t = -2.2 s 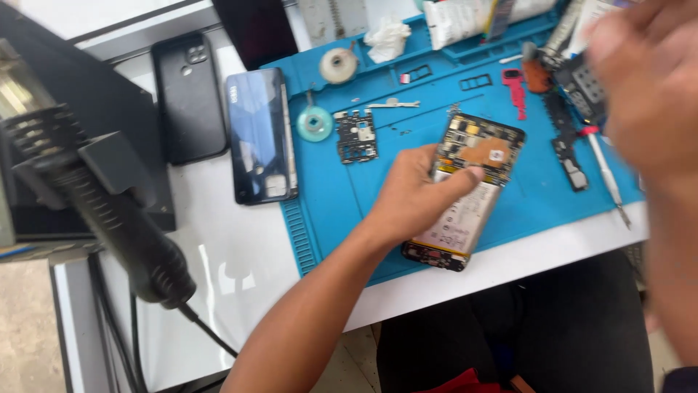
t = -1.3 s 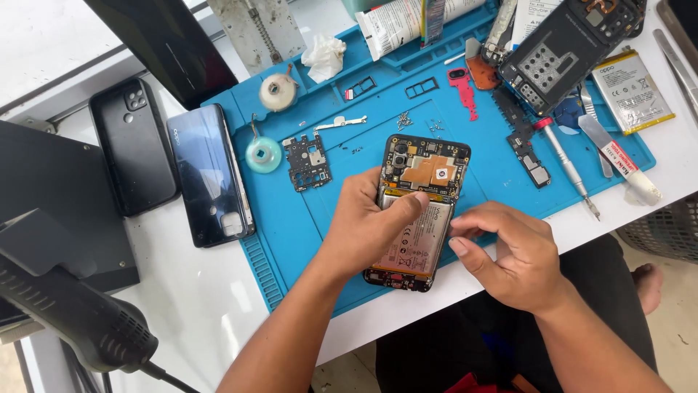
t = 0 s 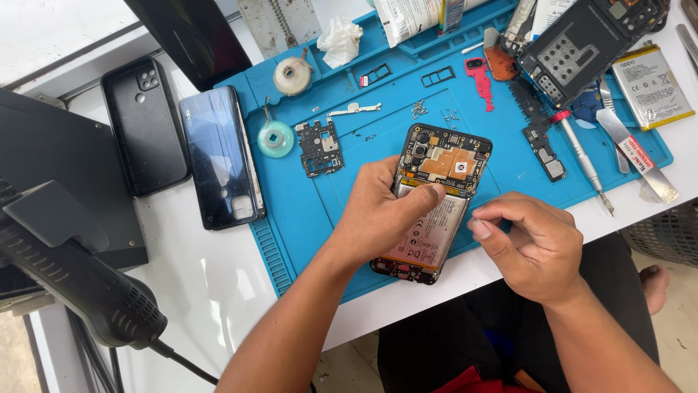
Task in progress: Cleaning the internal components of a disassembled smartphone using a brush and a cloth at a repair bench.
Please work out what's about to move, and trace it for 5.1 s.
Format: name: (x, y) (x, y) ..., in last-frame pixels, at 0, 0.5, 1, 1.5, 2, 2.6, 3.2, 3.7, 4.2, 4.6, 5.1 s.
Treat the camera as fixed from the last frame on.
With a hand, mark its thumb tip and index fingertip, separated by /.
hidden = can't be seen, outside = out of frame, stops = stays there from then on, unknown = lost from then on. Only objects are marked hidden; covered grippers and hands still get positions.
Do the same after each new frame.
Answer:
opened smartphone with exposed battery: (432, 204) (428, 200) (429, 201) (428, 198) (432, 198) (429, 202) (424, 206) (423, 203) stops
crumpled white tissue: (339, 42) (339, 42) (339, 42) (339, 42) (339, 42) (339, 42) (336, 40) (467, 63) (448, 176) (439, 173) (468, 158)
left hand: (442, 185)/(451, 173) (438, 181)/(443, 176) (441, 178)/(447, 172) (440, 176)/(441, 184) (442, 175)/(441, 184) (440, 181)/(444, 180) (438, 187)/(442, 184) (436, 183)/(438, 184) (433, 186)/(436, 182) (431, 183)/(430, 189) (429, 184)/(432, 182)
right hand: (476, 224)/(478, 216) (476, 218)/(479, 213) (474, 220)/(476, 212) (470, 216)/(470, 211) (472, 216)/(471, 211) (500, 180)/(504, 172) (345, 47)/(344, 14) (471, 65)/(492, 59) (468, 174)/(458, 177) (458, 189)/(435, 180) (495, 157)/(488, 143)

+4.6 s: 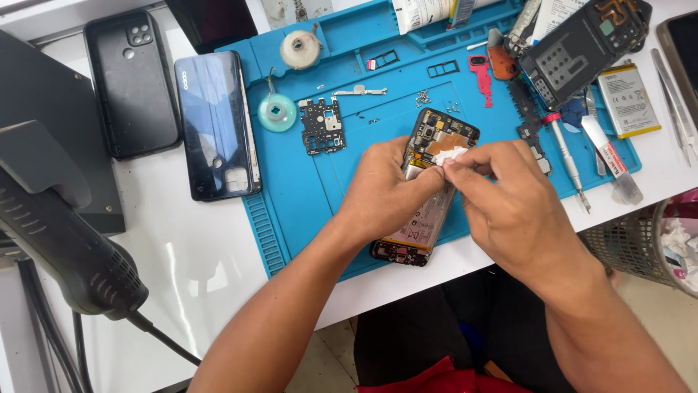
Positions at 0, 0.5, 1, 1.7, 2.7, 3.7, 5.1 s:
opened smartphone with exposed battery: (425, 188) (428, 187) (430, 188) (433, 194) (431, 197) (433, 198) (437, 176)
crumpled white tissue: (450, 158) (484, 143) (455, 161) (468, 166) (452, 163) (400, 21) (359, 22)
left hand: (444, 167)/(440, 173) (440, 167)/(442, 167) (446, 168)/(442, 171) (454, 179)/(447, 180) (449, 181)/(440, 186) (451, 182)/(446, 184) (442, 140)/(443, 146)
right hand: (468, 174)/(447, 164) (512, 143)/(505, 129) (468, 180)/(456, 164) (480, 180)/(465, 170) (473, 186)/(440, 166) (423, 32)/(415, 15) (448, 224)/(494, 161)

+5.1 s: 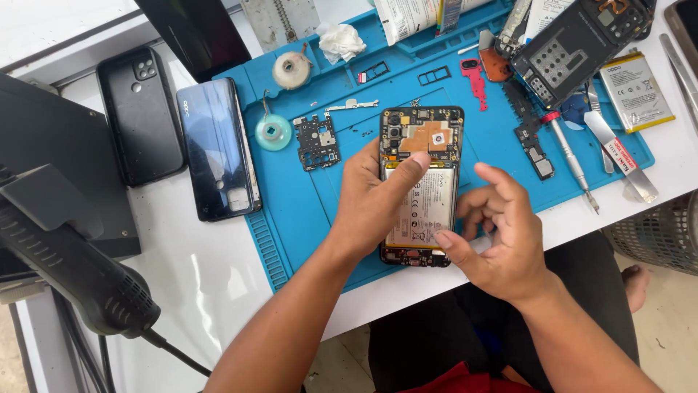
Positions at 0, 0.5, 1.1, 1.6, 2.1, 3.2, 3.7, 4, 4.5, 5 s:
opened smartphone with exposed battery: (421, 187) (430, 189) (437, 188) (436, 189) (436, 188) (435, 187) (434, 188) (434, 188) stops
left hand: (423, 152)/(426, 157) (431, 155)/(436, 156) (426, 160)/(447, 157) (418, 170)/(441, 160) (414, 172)/(438, 157) (416, 160)/(435, 160) stops
right hand: (440, 232)/(483, 167) (451, 223)/(469, 167) (461, 220)/(477, 165) (460, 220)/(479, 168) (460, 221)/(480, 172) (460, 222)/(480, 176) (459, 221)/(479, 176) (457, 223)/(477, 176) (455, 224)/(475, 177) (453, 228)/(473, 182)

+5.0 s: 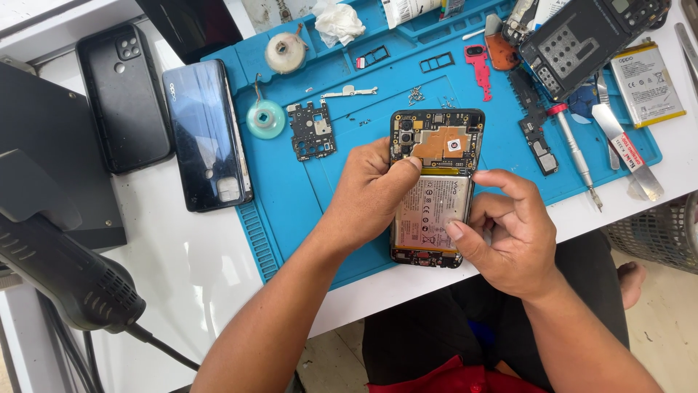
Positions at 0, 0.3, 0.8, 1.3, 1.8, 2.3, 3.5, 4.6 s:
opened smartphone with exposed battery: (432, 189) (432, 192) (431, 193) (431, 192) (430, 192) (426, 196) (420, 199) (421, 200)
left hand: (416, 157)/(439, 159) (417, 160)/(439, 165) (417, 158)/(440, 162) (417, 159)/(441, 163) (443, 168)/(447, 154) (436, 168)/(445, 156) stops
right hand: (455, 227)/(477, 179) (451, 230)/(476, 182) (450, 232)/(476, 183) (451, 230)/(477, 183) (449, 232)/(477, 183) (448, 239)/(475, 186) (441, 245)/(466, 189) (441, 245)/(468, 187)

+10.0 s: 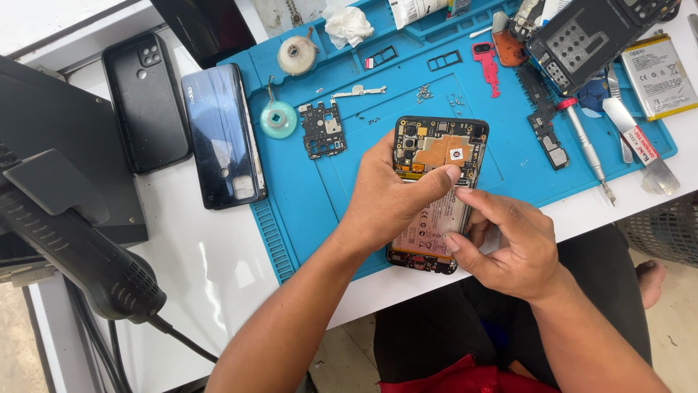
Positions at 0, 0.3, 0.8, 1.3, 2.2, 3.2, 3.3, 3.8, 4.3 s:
left hand: (456, 168)/(447, 147) (456, 170)/(442, 143) (454, 176)/(444, 149) (455, 181)/(444, 151) (456, 177)/(441, 150) (458, 183)/(445, 155) (458, 183)/(445, 155) (458, 178)/(446, 155) (452, 174)/(450, 147)
right hand: (450, 236)/(463, 194) (448, 240)/(461, 201) (447, 244)/(460, 204) (446, 247)/(460, 203) (448, 245)/(460, 199) (446, 254)/(464, 208) (446, 254)/(464, 208) (448, 251)/(463, 203) (453, 241)/(469, 193)

